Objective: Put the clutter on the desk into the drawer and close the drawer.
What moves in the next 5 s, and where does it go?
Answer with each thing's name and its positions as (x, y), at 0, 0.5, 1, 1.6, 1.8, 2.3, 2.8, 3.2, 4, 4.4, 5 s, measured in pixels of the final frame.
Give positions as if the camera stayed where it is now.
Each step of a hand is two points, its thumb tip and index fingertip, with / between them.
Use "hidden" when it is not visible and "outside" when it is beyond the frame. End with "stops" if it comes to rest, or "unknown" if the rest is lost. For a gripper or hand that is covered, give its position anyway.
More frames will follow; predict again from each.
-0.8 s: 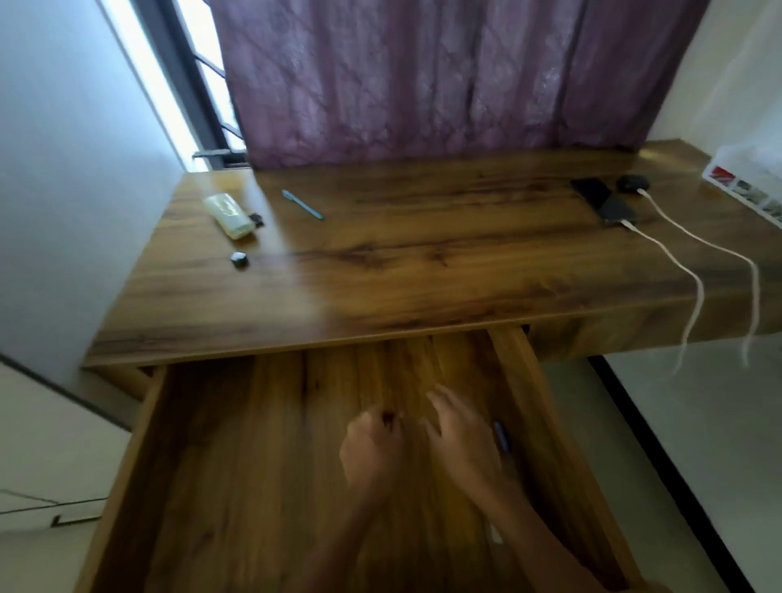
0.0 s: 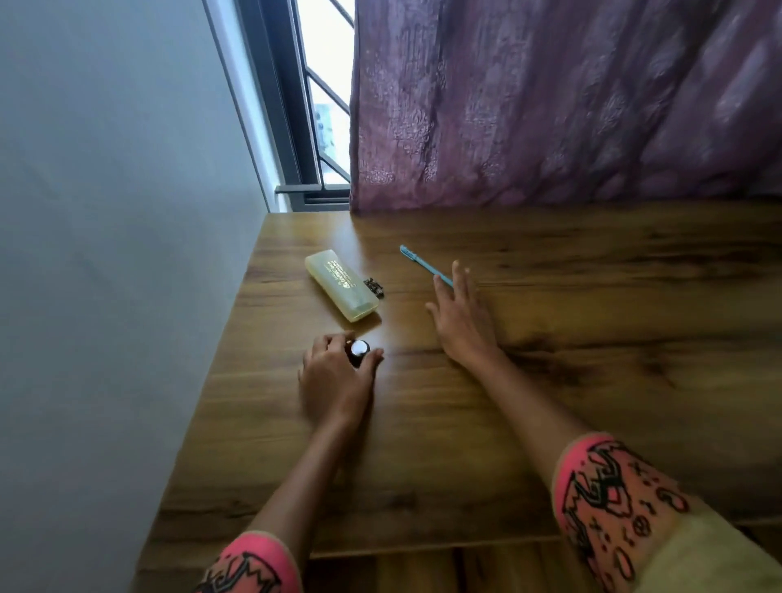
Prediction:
light blue pen: (428, 267) (466, 338) outside outside outside hidden hidden hidden outside stops
small round-faced watch: (358, 351) (364, 397) outside outside outside outside stops
pale yellow plastic case: (341, 285) (341, 285) (341, 285) (341, 285) (341, 285) (341, 285) (341, 284) (342, 283) (373, 556) outside outside
small dark hair clip: (374, 289) (374, 289) (374, 289) (374, 289) (374, 289) (374, 289) (374, 289) (373, 291) outside outside outside
left hand: (377, 347)/(350, 332) (385, 392)/(361, 374) outside outside outside outside/(496, 586) (377, 308)/(344, 259) (372, 300)/(352, 279) outside outside outside
right hand: (430, 302)/(441, 274) (489, 361)/(482, 345) outside outside outside (570, 570)/(556, 546) (391, 314)/(375, 273) (374, 301)/(374, 279) outside outside outside

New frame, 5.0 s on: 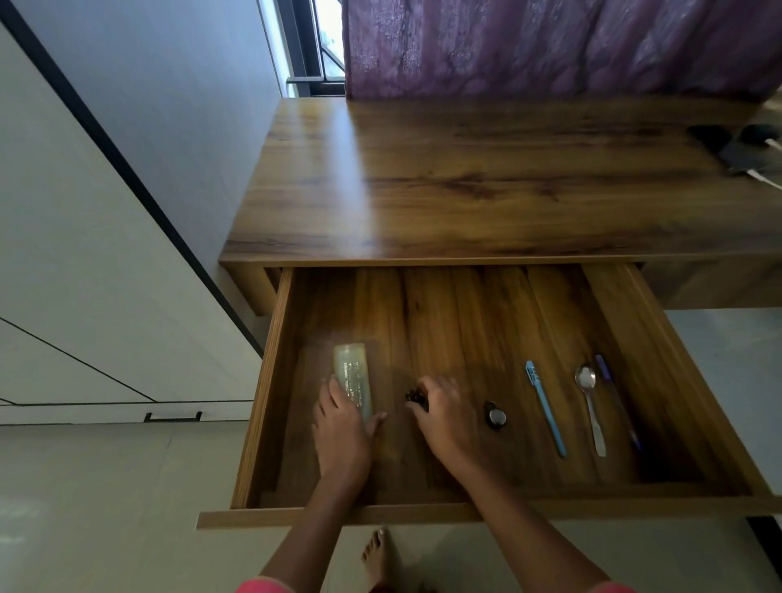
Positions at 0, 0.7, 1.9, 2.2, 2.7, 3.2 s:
pale yellow plastic case: (353, 384) (357, 282) (357, 282) (357, 282) hidden hidden
small dark hair clip: (418, 397) (422, 419) (422, 419) hidden hidden hidden
wooden desk drawer: (477, 391) (469, 396) (458, 310) (453, 297) (445, 299) (443, 301)
left hand: (387, 412)/(337, 373) (435, 575)/(416, 494) (415, 382)/(408, 316) (409, 345)/(405, 279) (422, 305)/(396, 287) (421, 310)/(404, 269)
right hand: (411, 395)/(419, 368) (513, 560)/(545, 500) (470, 385)/(502, 327) (464, 344)/(492, 290) (448, 293)/(486, 260) (445, 302)/(480, 265)

